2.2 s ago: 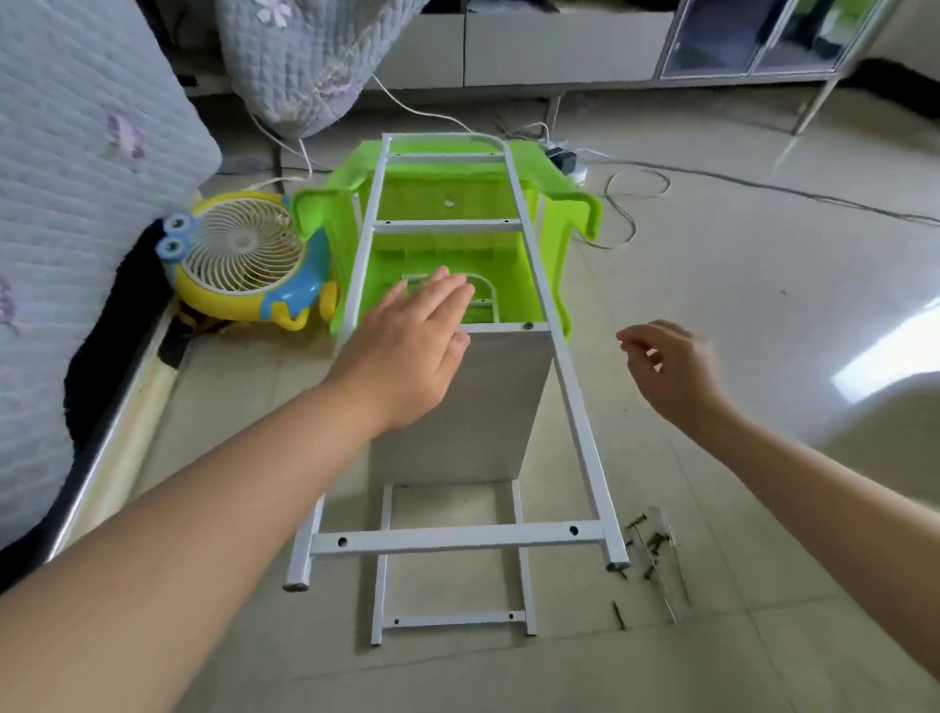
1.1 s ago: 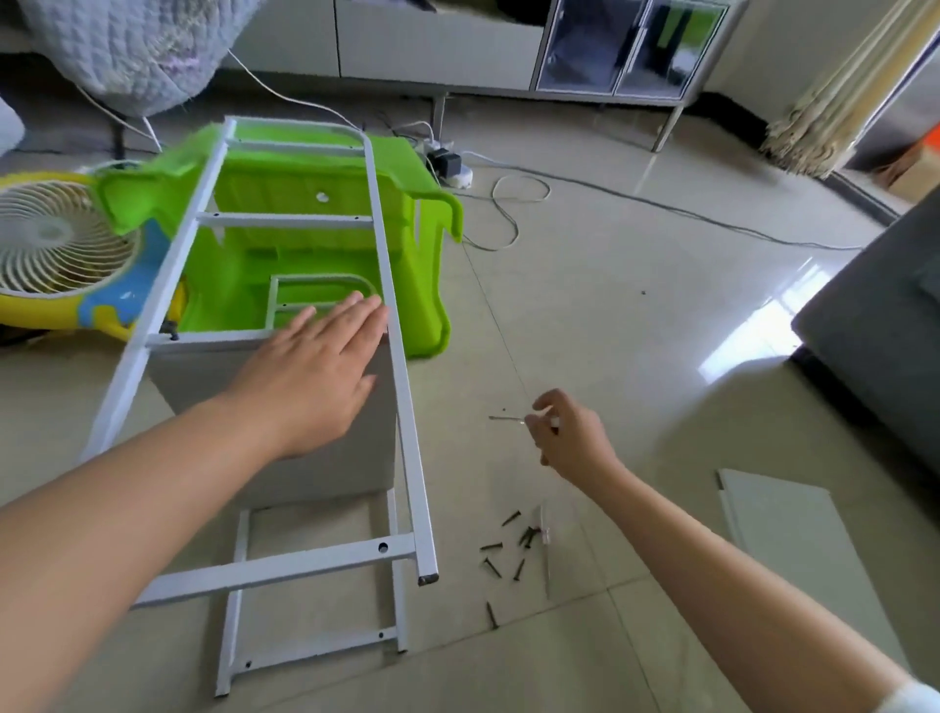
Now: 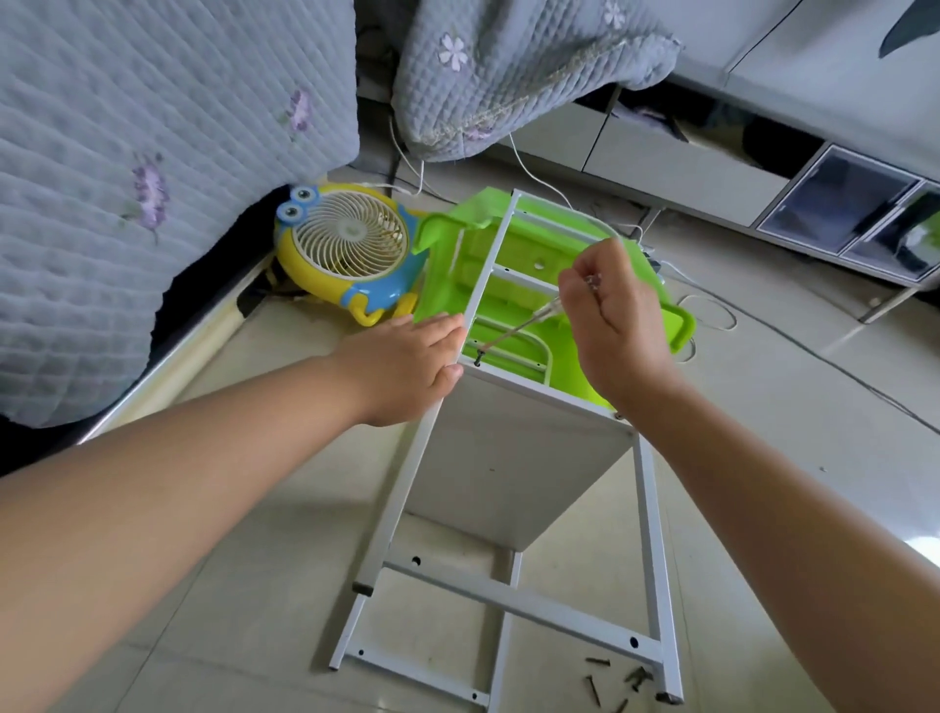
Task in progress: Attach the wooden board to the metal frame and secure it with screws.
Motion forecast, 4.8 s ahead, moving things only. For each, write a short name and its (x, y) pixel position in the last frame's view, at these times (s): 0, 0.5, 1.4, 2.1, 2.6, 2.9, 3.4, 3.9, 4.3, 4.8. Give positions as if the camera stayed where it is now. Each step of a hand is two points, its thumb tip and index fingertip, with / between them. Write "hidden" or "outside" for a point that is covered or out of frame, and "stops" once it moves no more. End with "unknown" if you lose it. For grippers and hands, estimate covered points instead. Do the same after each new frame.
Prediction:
clear-handled screwdriver: (532, 319) (519, 301) (500, 286) (502, 303) (512, 311) (517, 301) (528, 316) (548, 317) stops
left hand: (462, 350)/(471, 315) (453, 359)/(476, 313) (461, 357)/(470, 311) (460, 357)/(471, 311) (459, 357)/(469, 312) (459, 357)/(469, 312) (453, 361)/(467, 318) stops
right hand: (565, 272)/(572, 284) (532, 251)/(541, 265) (501, 257)/(525, 263) (490, 262)/(540, 277) (537, 269)/(522, 281) (521, 270)/(526, 279) (523, 285)/(532, 291) (503, 285)/(561, 302) (511, 288)/(570, 300) (498, 289)/(558, 302)

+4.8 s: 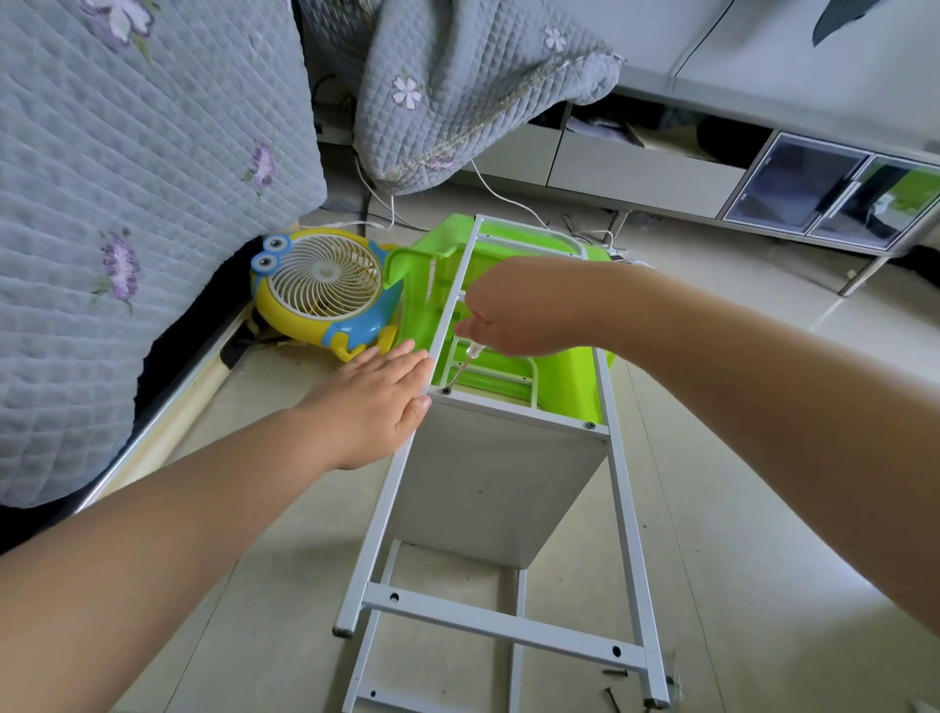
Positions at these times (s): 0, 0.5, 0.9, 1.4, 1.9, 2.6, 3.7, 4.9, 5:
white metal rack frame with attached panel: (514, 418) (514, 417) (513, 417) (512, 420) (513, 420) (516, 428) (526, 435) (512, 430) (513, 432)
clear-handled screwdriver: (473, 353) (471, 346) (477, 347) (478, 345) (475, 355) (699, 413) (725, 708) (717, 695) (717, 695)
left hand: (420, 397)/(442, 341) (422, 396)/(442, 340) (421, 396)/(441, 340) (423, 396)/(439, 345) (419, 398)/(436, 345) (560, 452)/(569, 390) (658, 467)/(655, 402) (598, 453)/(574, 440) (600, 452)/(576, 445)
right hand: (451, 320)/(507, 327) (458, 309)/(475, 313) (468, 312)/(477, 316) (489, 305)/(495, 341) (476, 312)/(506, 332) (719, 416)/(702, 433) outside outside outside/(650, 707)

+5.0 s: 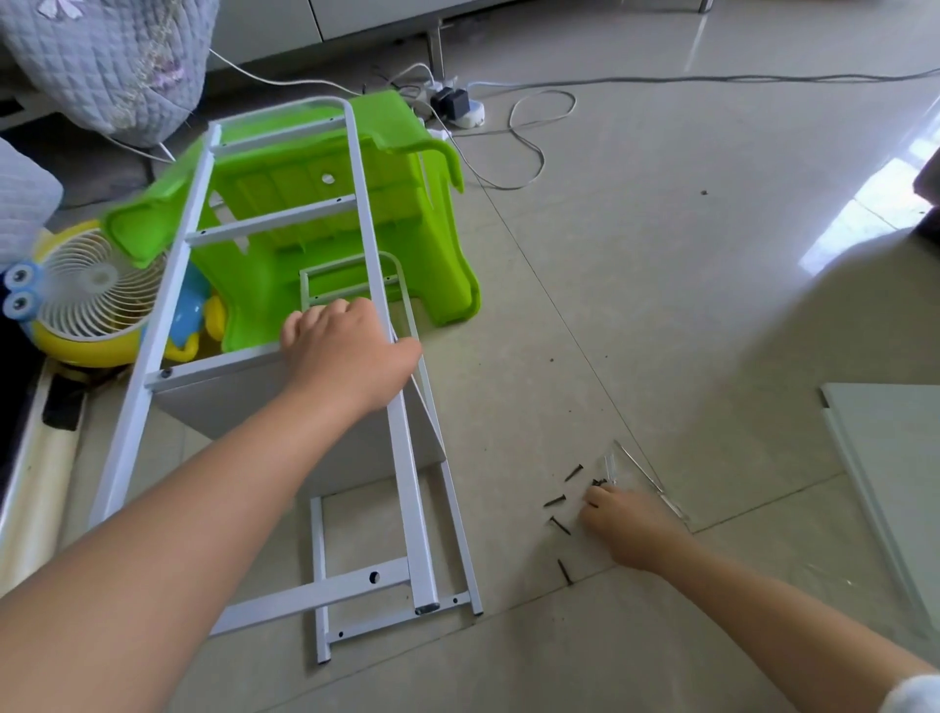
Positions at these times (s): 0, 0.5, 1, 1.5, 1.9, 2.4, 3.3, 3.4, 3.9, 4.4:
white metal rack frame with attached panel: (279, 365) (277, 365) (227, 403) (112, 457) (79, 471) (45, 478) (214, 468) (232, 469) (260, 471) (245, 463)
left hand: (397, 334)/(366, 340) (391, 330)/(369, 338) (353, 385)/(323, 375) (220, 498)/(202, 459) (83, 585)/(103, 527) outside/(16, 602) (31, 614)/(67, 608) (65, 604)/(94, 613) (120, 647)/(137, 635) (182, 593)/(221, 528)
right hand: (610, 513)/(595, 510) (603, 496)/(587, 491) (570, 455)/(563, 456) (362, 329)/(282, 262) (233, 349)/(245, 317) (185, 472)/(217, 441) (350, 527)/(370, 519) (368, 526)/(390, 513) (397, 519)/(419, 505) (407, 516)/(434, 514)

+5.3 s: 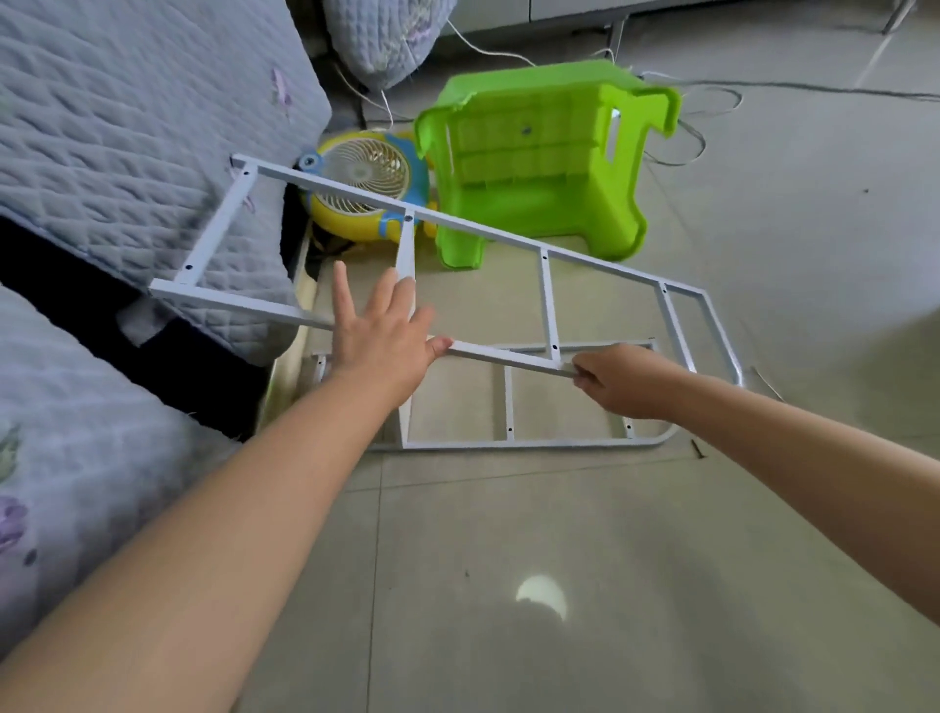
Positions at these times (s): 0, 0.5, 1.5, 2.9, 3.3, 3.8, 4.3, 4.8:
white metal rack frame with attached panel: (477, 316) (491, 336) (513, 326) (545, 379) (580, 337) (558, 306) (536, 301) (546, 363)
left hand: (447, 327)/(427, 295) (451, 368)/(353, 350) (539, 392)/(466, 352) (485, 476)/(455, 386) (530, 396)/(511, 316) (516, 342)/(498, 272) (686, 370)/(691, 348) (889, 513)/(865, 494)
right hand: (572, 371)/(589, 383) (609, 420)/(585, 432) (691, 355)/(679, 354) (633, 326)/(637, 365) (687, 275)/(679, 306) (654, 230)/(646, 258) (904, 422)/(909, 454) outside

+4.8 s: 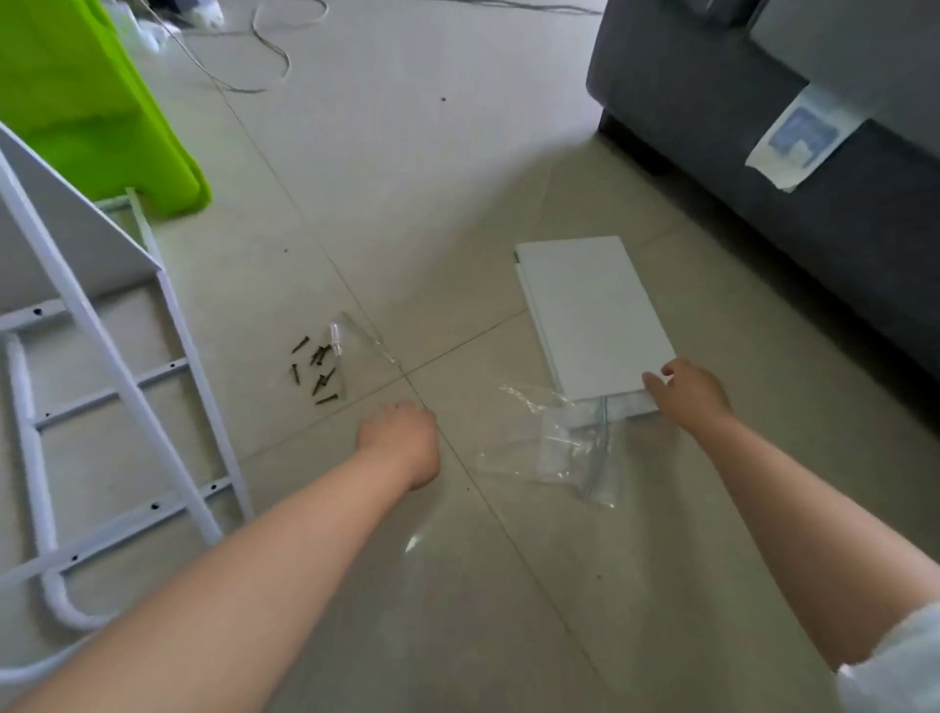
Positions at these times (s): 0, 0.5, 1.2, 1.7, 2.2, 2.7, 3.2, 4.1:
white metal rack frame with attached panel: (88, 368) (88, 368) (88, 368) (88, 368) (88, 368) (88, 368) (68, 328) (39, 263)
white wooden board: (593, 315) (599, 313) (626, 285) (390, 398) (217, 456) (317, 405) (275, 290) (168, 282)
left hand: (422, 433)/(419, 417) (550, 446)/(546, 398) (537, 416)/(514, 384) (321, 397)/(321, 395) (221, 427)/(197, 421) (172, 420)/(185, 383) outside outside
right hand: (645, 373)/(663, 374) (633, 355)/(670, 358) (661, 292)/(678, 301) (492, 417)/(491, 413) (338, 308)/(388, 189) (370, 306)/(399, 290) (286, 243)/(305, 219) (153, 219)/(113, 178)

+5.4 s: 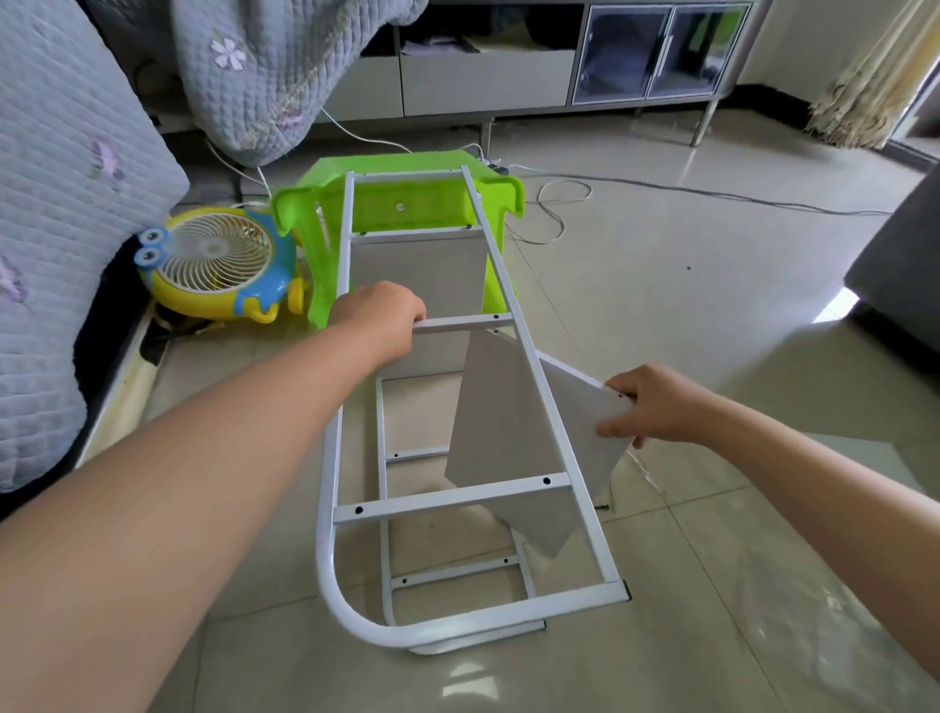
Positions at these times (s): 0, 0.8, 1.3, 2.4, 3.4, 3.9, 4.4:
white wooden board: (532, 434) (469, 386) (456, 393) (440, 388) stops
left hand: (392, 317)/(412, 325) (395, 322)/(402, 327) (389, 335)/(393, 336) (405, 333)/(392, 331) (400, 334)/(384, 326) (367, 339)/(341, 325) (346, 332)/(336, 335)
right hand: (600, 430)/(603, 424) (514, 353)/(534, 349) (495, 358)/(509, 355) (489, 359)/(495, 358) (499, 356)/(491, 348) (509, 324)/(513, 336) (506, 321)/(511, 328)

